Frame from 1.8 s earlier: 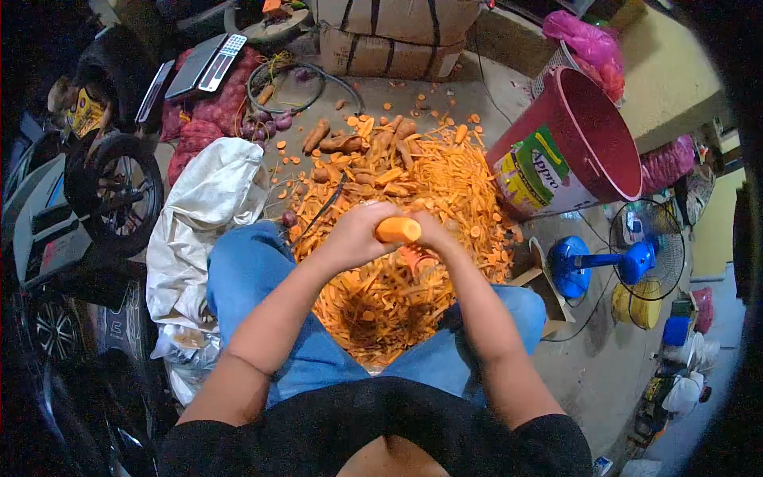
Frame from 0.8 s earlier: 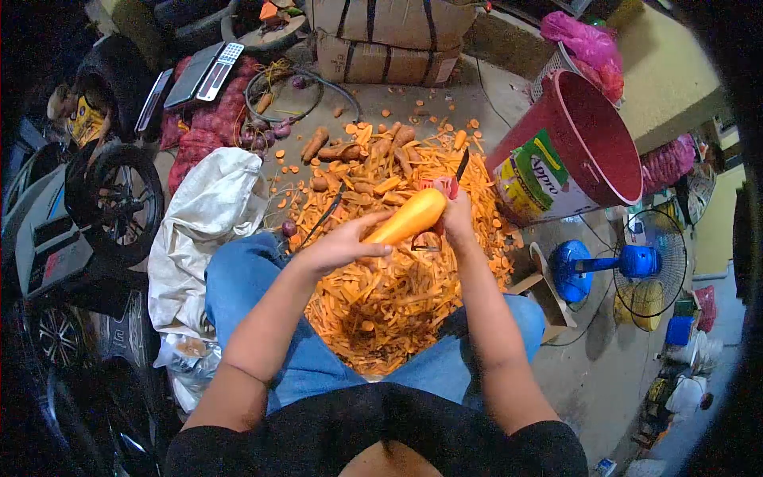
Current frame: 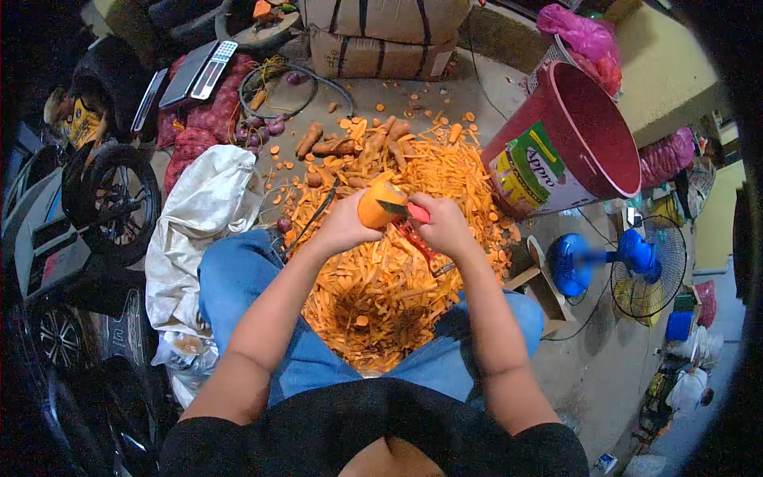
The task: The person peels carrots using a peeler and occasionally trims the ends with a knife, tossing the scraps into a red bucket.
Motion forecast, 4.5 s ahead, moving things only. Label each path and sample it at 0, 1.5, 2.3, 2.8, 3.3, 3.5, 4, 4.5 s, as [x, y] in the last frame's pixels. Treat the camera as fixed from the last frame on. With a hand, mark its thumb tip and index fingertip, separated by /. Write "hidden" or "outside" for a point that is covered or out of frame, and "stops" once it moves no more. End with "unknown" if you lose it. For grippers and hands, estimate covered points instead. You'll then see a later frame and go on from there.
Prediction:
peeled carrot: [379, 206] [381, 228] [364, 222] [367, 228] [378, 239] [389, 238] [590, 153] hidden
red-handled knife: [408, 211] [420, 190] [401, 204] [411, 203] [442, 183] [526, 175] [625, 217] [598, 197]
orange plastic peeler: [420, 244] [420, 227] [410, 242] [419, 240] [435, 222] [494, 203] [579, 211] [555, 211]
left hand: [383, 231]/[384, 198] [393, 257]/[392, 217] [349, 184]/[393, 209] [359, 193]/[392, 224] [377, 211]/[400, 239] [392, 259]/[378, 243] [575, 133]/[595, 122] [408, 162]/[405, 150]
right hand: [415, 218]/[413, 207] [413, 199]/[414, 198] [404, 217]/[415, 207] [414, 210]/[426, 205] [444, 196]/[440, 197] [507, 170]/[501, 172] [607, 198]/[600, 197] [575, 186]/[564, 182]

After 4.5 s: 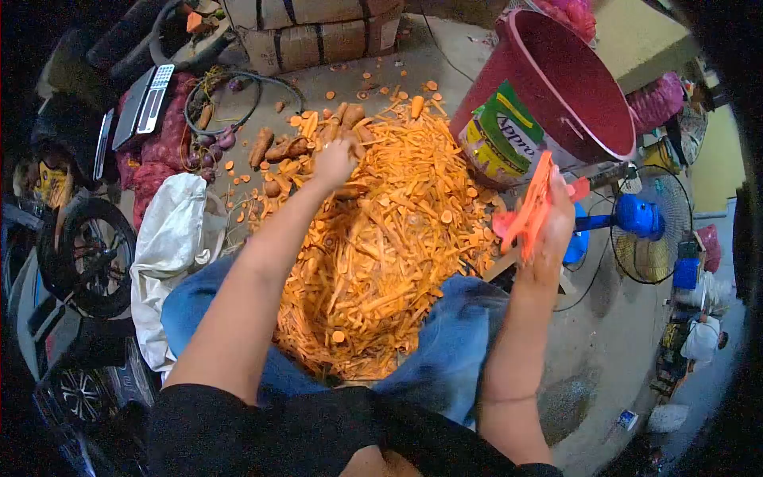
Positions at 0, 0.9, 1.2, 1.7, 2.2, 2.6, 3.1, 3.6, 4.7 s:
large tapered carrot with dark blemish: [356, 147] [367, 141] [369, 125] [337, 203] [332, 231] [334, 253] [325, 262] [323, 263] [331, 258]
red-handled knife: [590, 184] [534, 151] [533, 152] [461, 150] [400, 145] [396, 153] [369, 177] [358, 178] [411, 155]
orange plastic peeler: [532, 207] [492, 187] [487, 191] [424, 195] [357, 196] [363, 181] [336, 211] [329, 211] [369, 179]
left hand: [353, 158]/[349, 145] [357, 146]/[359, 140] [358, 105]/[366, 112] [328, 163]/[357, 178] [321, 210]/[344, 212] [333, 225]/[354, 231] [326, 218]/[349, 231] [320, 222]/[343, 226] [325, 225]/[343, 236]
right hand: [556, 171]/[541, 167] [508, 151]/[504, 158] [503, 156]/[499, 160] [439, 148]/[436, 163] [374, 150]/[370, 168] [381, 144]/[382, 152] [351, 168]/[351, 176] [342, 172]/[345, 177] [398, 140]/[398, 155]

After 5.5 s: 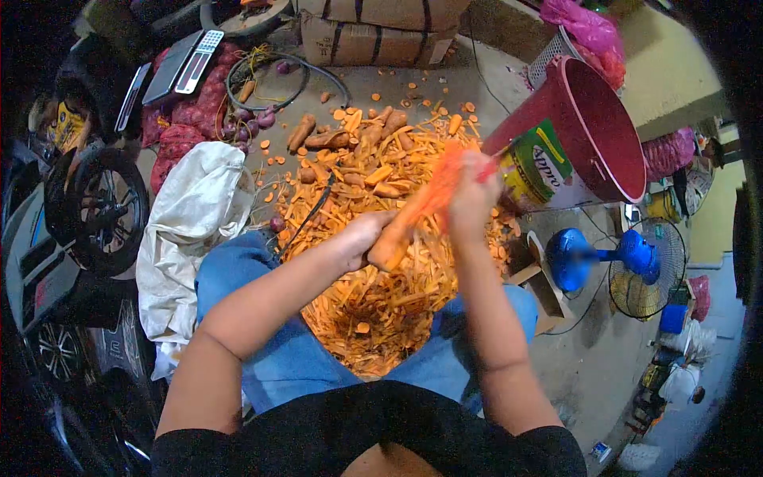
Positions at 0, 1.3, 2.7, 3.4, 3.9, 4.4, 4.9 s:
large tapered carrot with dark blemish: [397, 235] [381, 214] [398, 231] [395, 225] [396, 226] [402, 232] [403, 240]
red-handled knife: [491, 167] [498, 161] [538, 170] [481, 168] [504, 165] [525, 164] [551, 173]
orange plastic peeler: [440, 187] [454, 180] [497, 168] [430, 184] [457, 174] [480, 170] [510, 171]
left hand: [399, 216]/[413, 226] [396, 204]/[391, 200] [397, 208]/[409, 227] [395, 202]/[410, 217] [396, 205]/[413, 221] [402, 212]/[412, 227] [408, 224]/[420, 232]
right hand: [472, 153]/[463, 163] [479, 146]/[473, 158] [525, 156]/[517, 154] [459, 156]/[448, 160] [485, 148]/[475, 156] [508, 151]/[499, 158] [539, 160]/[527, 166]

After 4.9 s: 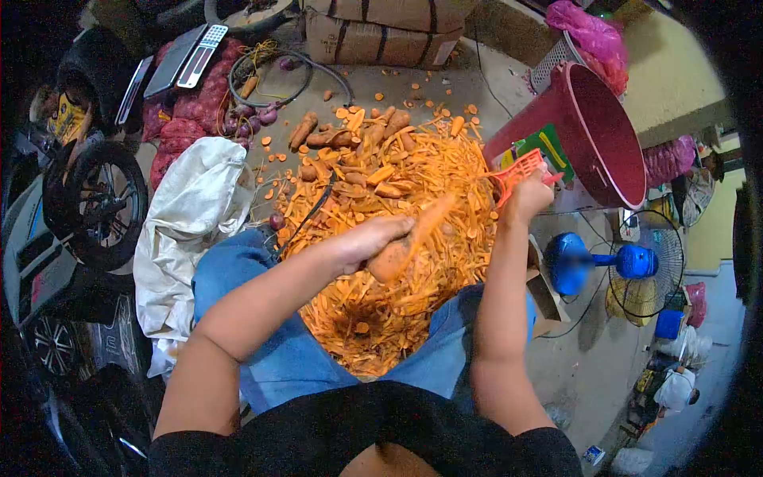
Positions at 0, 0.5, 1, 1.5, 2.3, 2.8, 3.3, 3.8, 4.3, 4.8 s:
large tapered carrot with dark blemish: [408, 241] [397, 213] [407, 229] [411, 230] [394, 211] [398, 240] [390, 240] [394, 245] [393, 245] [389, 239]
red-handled knife: [554, 178] [489, 156] [542, 171] [522, 164] [486, 158] [482, 164] [460, 164] [467, 168] [468, 167] [456, 172]
orange plastic peeler: [514, 174] [446, 179] [500, 168] [484, 170] [443, 177] [440, 179] [410, 197] [419, 194] [421, 190] [406, 204]
left hand: [413, 225]/[424, 233] [391, 197]/[406, 210] [408, 215]/[419, 225] [408, 211]/[422, 219] [384, 192]/[400, 201] [404, 215]/[416, 227] [392, 201]/[410, 216] [396, 213]/[412, 227] [397, 215]/[414, 228] [388, 203]/[409, 212]
right hand: [543, 164]/[531, 170] [464, 148]/[453, 155] [526, 158]/[516, 165] [508, 151]/[500, 159] [467, 147]/[457, 157] [470, 152]/[462, 162] [441, 160]/[435, 163] [460, 157]/[451, 164] [453, 160]/[442, 171] [444, 166]/[435, 173]

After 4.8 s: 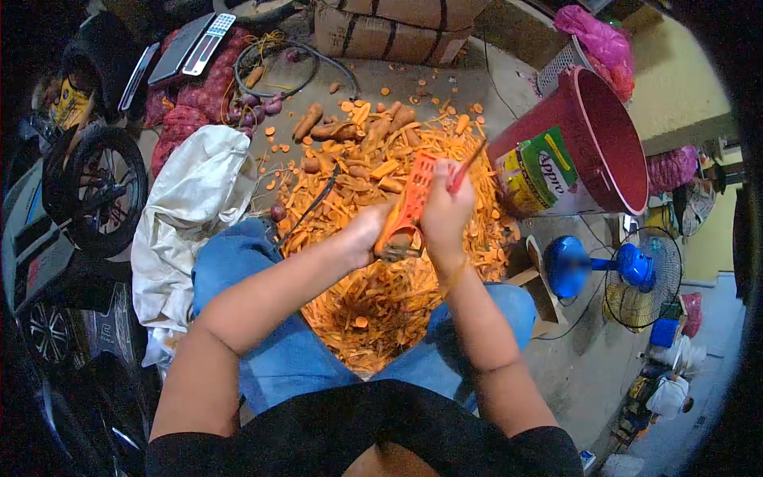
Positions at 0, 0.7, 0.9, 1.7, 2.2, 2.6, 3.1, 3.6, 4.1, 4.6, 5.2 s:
large tapered carrot with dark blemish: [395, 233] [414, 234] [401, 214] [394, 225] [420, 251] [391, 199] [406, 203] [400, 223] [414, 232] [386, 191] [377, 185]
red-handled knife: [465, 168] [530, 166] [508, 167] [461, 170] [550, 179] [477, 156] [503, 161] [462, 163] [498, 161] [495, 156] [439, 181]
orange plastic peeler: [414, 198] [488, 168] [453, 179] [407, 200] [514, 172] [430, 179] [458, 172] [412, 189] [459, 171] [453, 171] [417, 221]
left hand: [395, 196]/[415, 206] [408, 213]/[426, 227] [393, 196]/[413, 210] [392, 191]/[417, 200] [415, 225]/[432, 244] [388, 181]/[399, 186] [407, 204]/[416, 199] [391, 187]/[414, 196] [402, 208]/[421, 229] [393, 206]/[393, 197] [391, 186]/[395, 186]
right hand: [453, 161]/[444, 168] [515, 153]/[506, 159] [485, 152]/[472, 160] [443, 160]/[435, 169] [538, 162]/[528, 164] [459, 149]/[454, 158] [484, 148]/[471, 161] [443, 156]/[435, 163] [491, 151]/[484, 159] [485, 146]/[478, 151] [416, 189]/[407, 171]

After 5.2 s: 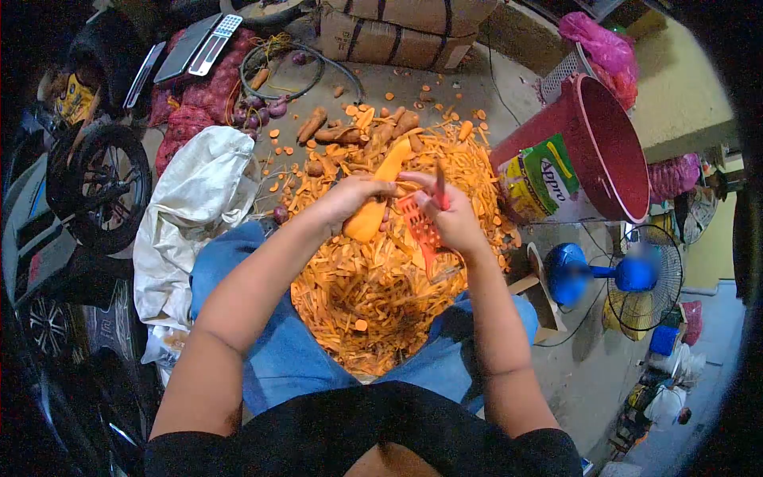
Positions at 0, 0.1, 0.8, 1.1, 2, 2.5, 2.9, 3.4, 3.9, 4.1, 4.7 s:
large tapered carrot with dark blemish: [379, 191] [379, 192] [376, 200] [378, 200] [383, 204] [373, 153] [387, 167] [395, 184] [389, 179] [374, 160] [386, 187]
red-handled knife: [440, 187] [427, 199] [412, 191] [420, 190] [416, 195] [427, 202] [402, 199] [409, 192] [406, 190] [415, 201] [427, 192]
orange plastic peeler: [418, 227] [416, 235] [412, 229] [417, 232] [422, 239] [427, 240] [412, 238] [421, 233] [414, 249] [432, 260] [438, 255]
left hand: [393, 192]/[397, 192] [395, 199]/[397, 197] [378, 209]/[391, 191] [384, 201]/[397, 194] [390, 202]/[403, 191] [364, 141]/[374, 140] [372, 147]/[396, 163] [382, 168]/[400, 175] [374, 161]/[390, 169] [369, 147]/[383, 159] [382, 165]/[394, 177]
right hand: [418, 195]/[409, 177] [411, 203]/[402, 176] [408, 206]/[397, 168] [413, 200]/[405, 170] [415, 213]/[413, 179] [418, 212]/[408, 206] [409, 210]/[416, 205] [427, 206]/[426, 196] [401, 218]/[394, 212] [398, 231]/[393, 235] [408, 225]/[401, 227]

